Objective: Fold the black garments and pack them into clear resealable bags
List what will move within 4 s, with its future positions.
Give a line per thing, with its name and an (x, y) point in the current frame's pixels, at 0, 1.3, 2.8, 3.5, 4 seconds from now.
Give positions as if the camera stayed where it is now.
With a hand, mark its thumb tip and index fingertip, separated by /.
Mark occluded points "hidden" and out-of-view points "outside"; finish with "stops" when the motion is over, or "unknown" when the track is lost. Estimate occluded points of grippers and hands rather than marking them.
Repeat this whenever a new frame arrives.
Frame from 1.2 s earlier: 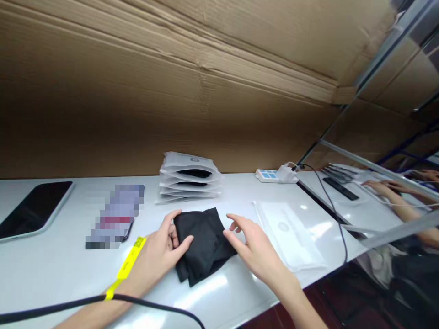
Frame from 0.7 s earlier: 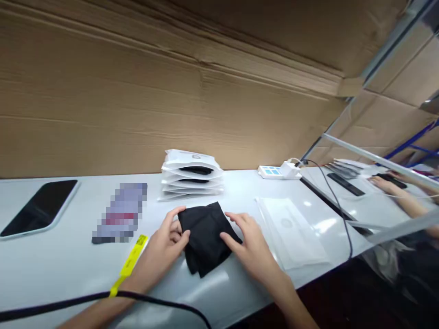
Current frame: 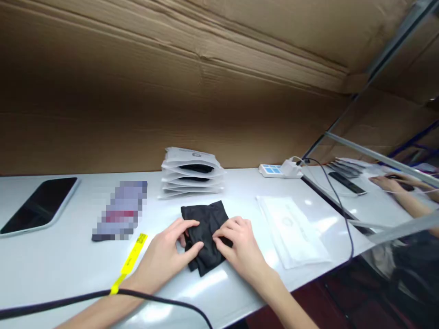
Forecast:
left hand: (197, 241)/(199, 227) (166, 203)/(171, 204) (98, 224)/(122, 210) (89, 231)/(119, 216) (85, 234)/(116, 218)
right hand: (216, 238)/(212, 241) (222, 244)/(219, 249) (222, 240)/(219, 246) stops

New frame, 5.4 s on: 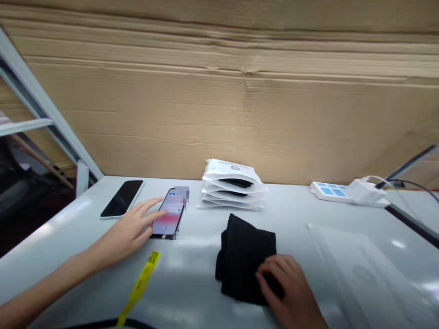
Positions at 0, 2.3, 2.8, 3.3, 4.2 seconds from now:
black garment: (246, 260) (252, 265) (268, 289) (293, 327) outside
clear resealable bag with logo: (370, 278) (370, 278) (376, 285) (310, 255) (274, 281)
left hand: (151, 224)/(168, 213) (256, 244)/(257, 246) unknown
right hand: (261, 272)/(259, 279) (315, 295)/(309, 265) (345, 277)/(350, 261) (334, 300)/(328, 308) outside

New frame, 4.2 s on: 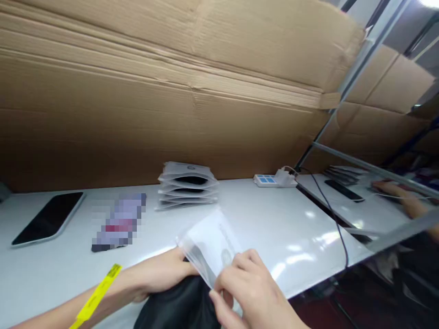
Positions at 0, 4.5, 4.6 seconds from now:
clear resealable bag with logo: (214, 247) (199, 247) (197, 246)
right hand: (220, 289)/(223, 305) (213, 279)/(210, 291) (211, 278)/(209, 291)

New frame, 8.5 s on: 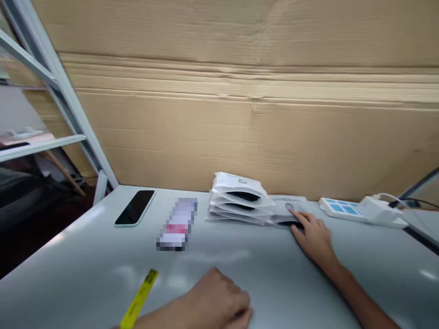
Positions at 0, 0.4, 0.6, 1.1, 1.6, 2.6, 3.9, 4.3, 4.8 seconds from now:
left hand: (241, 310)/(232, 318) (248, 317)/(232, 311) unknown
right hand: (294, 223)/(290, 211) (293, 222)/(289, 212) (295, 222)/(289, 215) (296, 226)/(297, 229) (297, 225)/(298, 229) (298, 224)/(297, 227) stops

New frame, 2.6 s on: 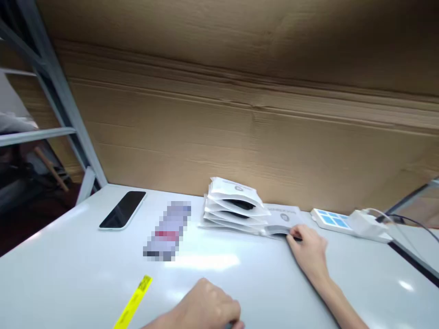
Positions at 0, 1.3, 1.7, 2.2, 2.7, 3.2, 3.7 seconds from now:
clear resealable bag with logo: (236, 193) (236, 193) (236, 193) (236, 193) (236, 193) (240, 205) (250, 296)
black garment: hidden hidden hidden hidden hidden (239, 218) (245, 306)
left hand: (233, 321)/(224, 325) (232, 321)/(225, 328) (231, 320)/(224, 328) (230, 322)/outside (233, 317)/(230, 327) (233, 290)/(233, 297) (226, 277)/(222, 287)
right hand: (291, 234)/(290, 236) (291, 236)/(290, 236) (290, 236)/(288, 235) (290, 235)/(288, 235) (269, 224)/(273, 210) (253, 224)/(254, 230) unknown

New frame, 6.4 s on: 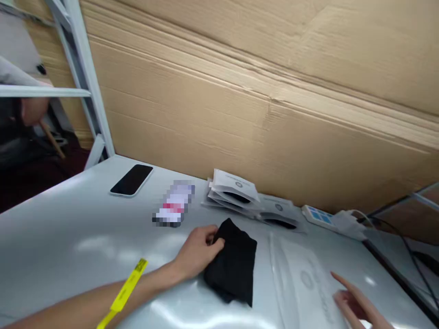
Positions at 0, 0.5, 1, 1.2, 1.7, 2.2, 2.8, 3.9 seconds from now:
black garment: (232, 262) (230, 266) (227, 264) (230, 269) (242, 266) (257, 267) (251, 268) (219, 270)
left hand: (224, 239)/(216, 246) (223, 242)/(213, 251) (229, 243)/(217, 253) (233, 251)/(221, 258) (234, 285)/(243, 268) (231, 272)/(234, 277) (224, 277)/(221, 277) (162, 269)/(174, 257)

